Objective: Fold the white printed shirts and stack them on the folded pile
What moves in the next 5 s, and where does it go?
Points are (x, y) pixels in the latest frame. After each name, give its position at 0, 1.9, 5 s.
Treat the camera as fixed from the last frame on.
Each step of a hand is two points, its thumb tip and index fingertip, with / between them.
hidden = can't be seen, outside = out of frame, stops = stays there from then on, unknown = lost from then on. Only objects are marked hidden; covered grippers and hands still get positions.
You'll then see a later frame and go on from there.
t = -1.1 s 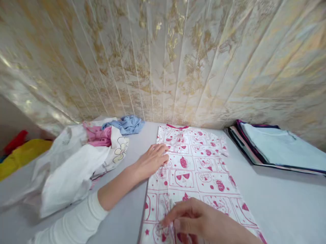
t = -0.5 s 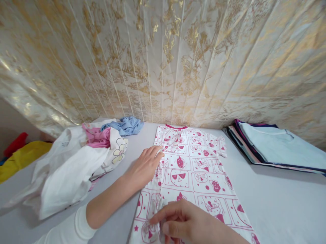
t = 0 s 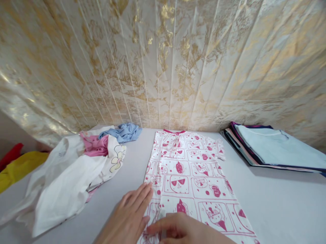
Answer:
white shirt with pink print: (190, 184) (187, 173) (187, 173)
right hand: outside/(146, 238) (146, 178)/(147, 159) (166, 145)/(162, 137)

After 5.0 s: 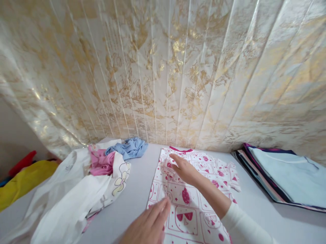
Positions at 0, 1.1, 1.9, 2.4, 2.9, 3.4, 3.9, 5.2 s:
white shirt with pink print: (196, 207) (194, 198) (192, 200) (192, 200) stops
left hand: (159, 216)/(171, 195) (177, 200)/(170, 176) (166, 158)/(168, 151) (162, 172)/(169, 171) (163, 176)/(170, 175) (169, 175)/(174, 176) (164, 176)/(171, 172) (161, 180)/(166, 177)
right hand: (173, 167)/(169, 157) (160, 147)/(160, 147) (185, 157)/(180, 153) (173, 175)/(171, 176) (186, 167)/(179, 168) (189, 158)/(183, 156) (188, 157)/(180, 157) (169, 173)/(163, 171)

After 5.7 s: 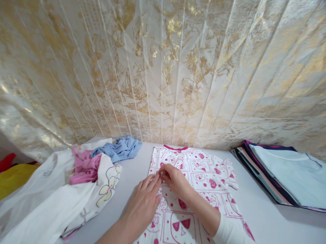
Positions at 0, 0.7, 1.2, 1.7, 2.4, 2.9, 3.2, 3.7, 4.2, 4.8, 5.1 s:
left hand: (159, 194)/(163, 181) (167, 199)/(165, 176) (170, 200)/(164, 180) (170, 200)/(165, 178) (169, 228)/(164, 192) outside/(166, 223) outside/(163, 231) outside/(162, 234) outside/(166, 215) (191, 179)/(190, 166) (192, 178)/(192, 168)
right hand: (166, 176)/(160, 175) (172, 188)/(163, 177) (161, 169)/(157, 161) (153, 161)/(154, 151) (170, 168)/(168, 156) (195, 226)/(190, 197) (195, 225)/(190, 196) outside/(194, 221) outside/(204, 212) (227, 164)/(231, 166) (218, 157)/(221, 156)

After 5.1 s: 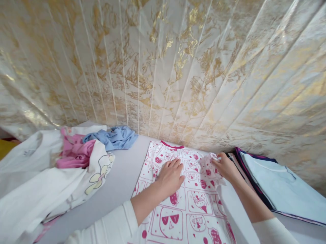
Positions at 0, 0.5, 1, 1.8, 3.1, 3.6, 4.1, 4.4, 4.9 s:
white shirt with pink print: (181, 205) (174, 204) (170, 202) (168, 202) (167, 216) (168, 215) (168, 214) (168, 215) (164, 184)
left hand: (184, 176)/(185, 166) (180, 166)/(183, 163) (181, 163)/(180, 168) (171, 167)/(177, 163) outside outside outside outside (170, 177)/(172, 164)
right hand: (211, 160)/(213, 158) (188, 152)/(187, 148) (190, 162)/(186, 155) (182, 162)/(180, 154) outside unknown

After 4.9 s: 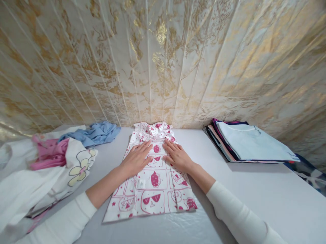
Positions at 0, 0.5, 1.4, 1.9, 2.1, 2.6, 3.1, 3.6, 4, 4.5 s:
left hand: (152, 157)/(154, 146) (190, 227)/(189, 210) (186, 199)/(189, 207) (191, 206)/(193, 208) (193, 205)/(194, 208) (190, 214)/(192, 220) (180, 208)/(184, 214) (176, 202)/(181, 205) (175, 196)/(184, 201) (174, 202)/(192, 193)
right hand: (163, 157)/(161, 146) (183, 183)/(178, 184) (185, 176)/(183, 180) (185, 177)/(183, 179) (184, 177)/(182, 180) (184, 177)/(182, 179) (180, 183)/(180, 187) (194, 211)/(192, 210) (194, 204)/(192, 209) (194, 206)/(193, 212)

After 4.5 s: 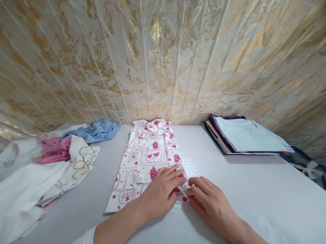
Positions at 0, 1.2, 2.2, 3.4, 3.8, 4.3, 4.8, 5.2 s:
white shirt with pink print: (151, 160) (150, 161) (149, 163) (147, 165) (147, 165) (147, 165) (151, 173) (153, 172)
left hand: (173, 190)/(189, 182) (173, 188)/(181, 191) (176, 202)/(174, 207) (174, 229)/(181, 199) (175, 219)/(183, 203) (180, 218)/(186, 193) (161, 196)/(167, 175) (159, 187)/(165, 174)
right hand: (191, 193)/(189, 198) (194, 199)/(193, 207) (195, 205)/(187, 208) (168, 171)/(164, 157) (174, 151)/(168, 141) (158, 152)/(158, 139) (174, 148)/(166, 141) (166, 145)/(163, 142)

